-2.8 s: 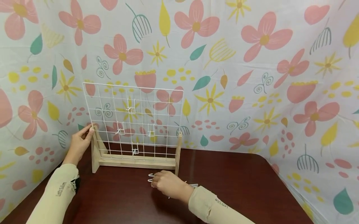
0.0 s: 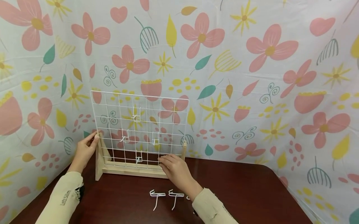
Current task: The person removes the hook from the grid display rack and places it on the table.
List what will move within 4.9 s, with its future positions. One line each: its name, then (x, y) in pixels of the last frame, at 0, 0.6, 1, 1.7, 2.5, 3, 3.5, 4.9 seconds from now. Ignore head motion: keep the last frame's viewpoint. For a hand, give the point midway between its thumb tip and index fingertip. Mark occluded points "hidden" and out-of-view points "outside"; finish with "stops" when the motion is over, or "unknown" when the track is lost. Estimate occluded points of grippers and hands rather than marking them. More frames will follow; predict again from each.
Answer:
white wire hook: (155, 141) (155, 141) (155, 141) (156, 140) (155, 137) (154, 135) (153, 135) (148, 152)
right hand: (164, 162) (163, 148) (160, 144) (159, 141) (157, 140) (156, 139) (156, 139) (152, 160)

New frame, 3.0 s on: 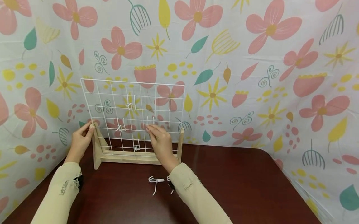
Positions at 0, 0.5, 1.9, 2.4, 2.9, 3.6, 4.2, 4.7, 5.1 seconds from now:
white wire hook: (150, 124) (149, 125) (144, 143) (140, 151) (136, 159) (132, 167) (134, 174) stops
right hand: (152, 129) (152, 129) (149, 150) (145, 159) (140, 167) (139, 175) (143, 182) (143, 184) (137, 184)

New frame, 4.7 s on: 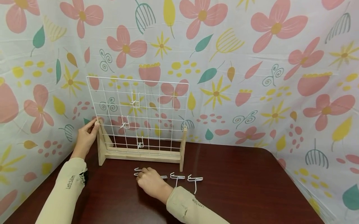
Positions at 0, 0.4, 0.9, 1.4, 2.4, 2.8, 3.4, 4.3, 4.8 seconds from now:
right hand: (147, 181) (141, 181) (141, 184) (141, 186) (138, 169) (141, 156) (144, 146) (143, 143) (143, 143)

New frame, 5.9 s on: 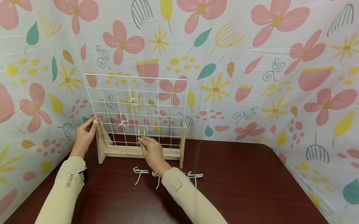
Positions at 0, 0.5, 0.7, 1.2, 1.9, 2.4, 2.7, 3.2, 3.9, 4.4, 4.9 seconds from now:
white wire hook: (141, 137) (143, 139) (144, 139) (146, 142) (152, 142) (158, 144) (165, 145) (178, 149) (186, 159) (188, 168) (185, 178)
right hand: (144, 140) (146, 143) (147, 144) (150, 146) (155, 147) (164, 149) (171, 152) (185, 156) (193, 167) (195, 177) (194, 187)

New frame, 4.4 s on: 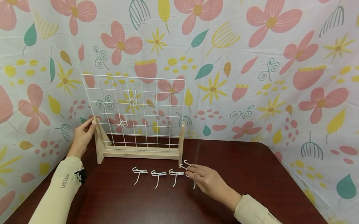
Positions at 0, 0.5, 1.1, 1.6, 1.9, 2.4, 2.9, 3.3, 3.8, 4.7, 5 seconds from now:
white wire hook: (186, 166) (183, 176) (183, 181) (183, 182) (183, 183) (183, 184) stops
right hand: (194, 175) (193, 185) (192, 191) (191, 192) (189, 194) (188, 196) (188, 197) (186, 197) (182, 188) (170, 163) (164, 156)

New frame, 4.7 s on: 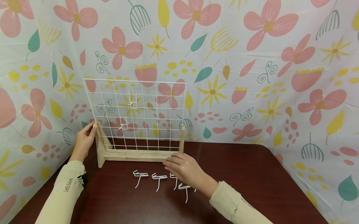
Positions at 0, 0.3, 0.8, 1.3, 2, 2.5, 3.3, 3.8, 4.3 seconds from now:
right hand: (170, 165) (165, 158) (156, 145) (149, 133) (143, 118) (136, 109) (134, 105) stops

